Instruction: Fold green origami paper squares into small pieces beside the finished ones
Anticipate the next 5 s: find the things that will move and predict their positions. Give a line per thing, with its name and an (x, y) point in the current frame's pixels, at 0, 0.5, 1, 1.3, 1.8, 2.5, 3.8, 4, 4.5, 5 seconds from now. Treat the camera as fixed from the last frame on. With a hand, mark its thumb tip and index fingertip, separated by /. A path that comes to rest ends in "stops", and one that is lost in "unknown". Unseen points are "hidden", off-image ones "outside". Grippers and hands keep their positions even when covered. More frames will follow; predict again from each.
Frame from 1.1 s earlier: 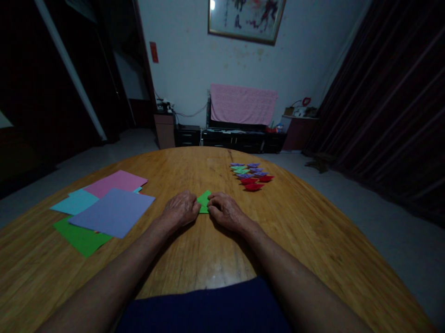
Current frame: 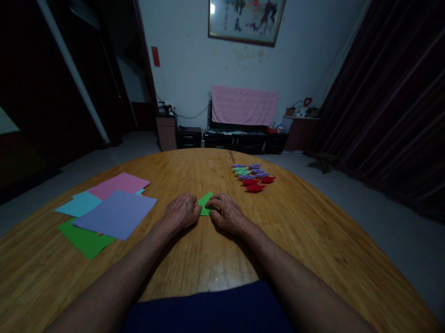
left hand: (198, 205)/(194, 209) (198, 205)/(194, 210) (198, 205)/(194, 210) (197, 205)/(194, 210) (198, 204)/(194, 209) (198, 204)/(194, 208) (200, 209)/(199, 197) (204, 208)/(198, 192) (185, 211)/(186, 193) unknown

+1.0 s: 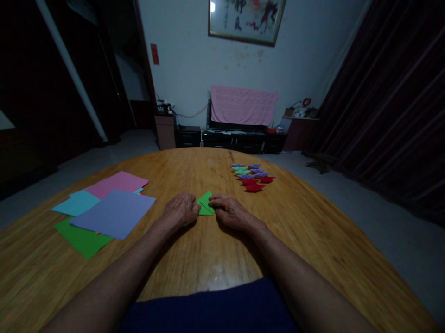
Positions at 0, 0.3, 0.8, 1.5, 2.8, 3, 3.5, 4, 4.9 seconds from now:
left hand: (197, 204)/(194, 209) (197, 204)/(193, 209) (197, 204)/(193, 208) (197, 203)/(193, 207) (199, 208)/(199, 197) (204, 207)/(198, 191) (184, 210)/(185, 192) unknown
right hand: (218, 209)/(206, 208) (214, 210)/(206, 207) (215, 211)/(207, 207) (214, 211)/(205, 207) (211, 211)/(203, 209) (211, 211)/(203, 210) (212, 210)/(203, 209) (213, 208)/(207, 203) (205, 215)/(205, 213)

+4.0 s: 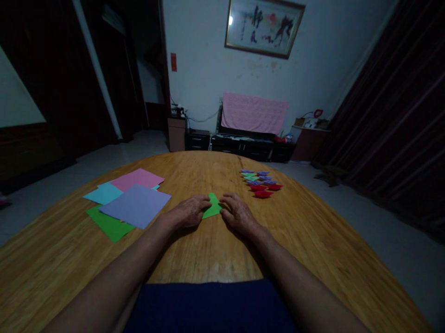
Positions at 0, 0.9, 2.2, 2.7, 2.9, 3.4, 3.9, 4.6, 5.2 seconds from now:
right hand: (223, 210)/(218, 205) (215, 215)/(215, 214) (222, 210)/(220, 214) (221, 213)/(216, 215) (221, 213)/(217, 217) (221, 210)/(221, 219) (216, 210)/(215, 217) (214, 209)/(216, 213) (215, 210)/(215, 211)

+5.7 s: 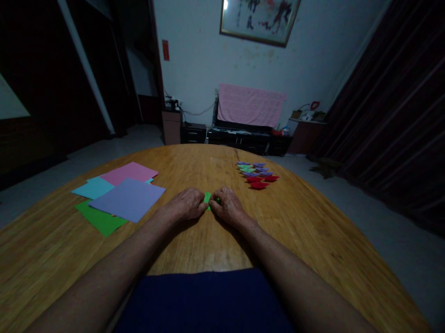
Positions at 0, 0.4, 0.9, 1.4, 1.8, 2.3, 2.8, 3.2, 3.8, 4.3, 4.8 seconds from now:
right hand: (211, 201)/(211, 202) (215, 202)/(217, 203) (219, 202)/(222, 206) (223, 200)/(224, 207) (224, 200)/(225, 206) (225, 200)/(228, 206) (227, 200)/(228, 205) (227, 203)/(220, 204) (222, 201)/(221, 202) (222, 201)/(214, 197) (214, 204)/(209, 205)

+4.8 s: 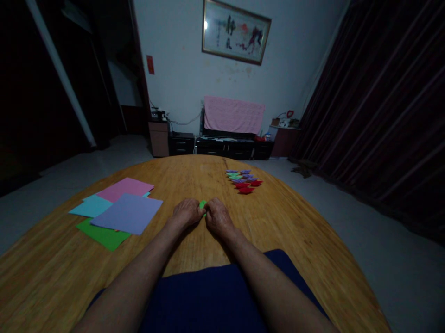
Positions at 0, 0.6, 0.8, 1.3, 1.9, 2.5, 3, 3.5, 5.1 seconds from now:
folded green origami paper: (203, 206) (201, 210) (199, 211) (204, 208) (205, 209) (204, 193) (205, 200) stops
left hand: (204, 207)/(197, 212) (193, 212)/(185, 214) (185, 212)/(181, 215) (200, 211)/(199, 213) (199, 213)/(201, 210) (198, 199)/(195, 203) (204, 204)/(200, 201) (203, 198)/(202, 195) (196, 203)/(204, 196)
right hand: (209, 211)/(205, 212) (209, 207)/(207, 209) (209, 207)/(207, 209) (209, 209)/(209, 208) (213, 210)/(214, 208) (217, 195)/(219, 192) (217, 202)/(215, 185) (215, 202)/(211, 201) (215, 203)/(210, 200)

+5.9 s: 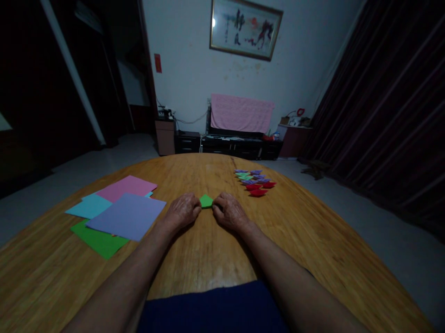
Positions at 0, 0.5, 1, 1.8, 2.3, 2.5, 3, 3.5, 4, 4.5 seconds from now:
left hand: (199, 207)/(199, 210) (196, 206)/(194, 209) (195, 206)/(189, 213) (194, 205)/(190, 213) (194, 205)/(189, 213) (194, 205)/(189, 213) (193, 206)/(188, 212) (191, 206)/(188, 213) (192, 207)/(197, 210) (205, 205)/(199, 206)
right hand: (215, 206)/(213, 208) (213, 208)/(210, 207) (210, 205)/(210, 209) (214, 204)/(218, 207) (219, 203)/(225, 208) stops

